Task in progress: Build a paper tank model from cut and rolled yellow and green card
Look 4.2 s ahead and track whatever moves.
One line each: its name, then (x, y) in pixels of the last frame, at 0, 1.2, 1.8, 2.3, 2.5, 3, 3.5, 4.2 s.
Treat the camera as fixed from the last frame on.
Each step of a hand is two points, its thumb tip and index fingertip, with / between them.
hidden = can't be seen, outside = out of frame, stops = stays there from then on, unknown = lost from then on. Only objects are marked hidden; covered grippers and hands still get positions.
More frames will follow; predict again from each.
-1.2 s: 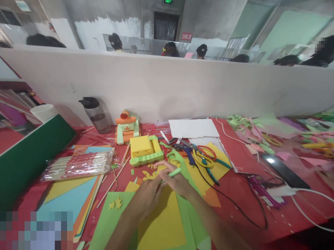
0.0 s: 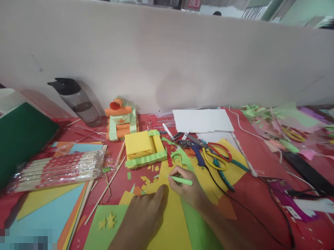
light green marker pen: (181, 181) (184, 181) (180, 182) (185, 181) (183, 181) (184, 182) (192, 172) (178, 179)
left hand: (158, 199)/(164, 195) (159, 198)/(164, 193) (160, 197)/(164, 193) (160, 197)/(166, 192) (160, 197)/(165, 193) (159, 197)/(165, 191) (160, 194)/(165, 187) (156, 191)/(161, 179)
right hand: (169, 178)/(171, 180) (171, 178)/(175, 181) (168, 181)/(169, 183) (171, 180)/(174, 183) (170, 178)/(171, 180) (171, 182)/(174, 184) (176, 169)/(180, 172) (172, 179)/(168, 181)

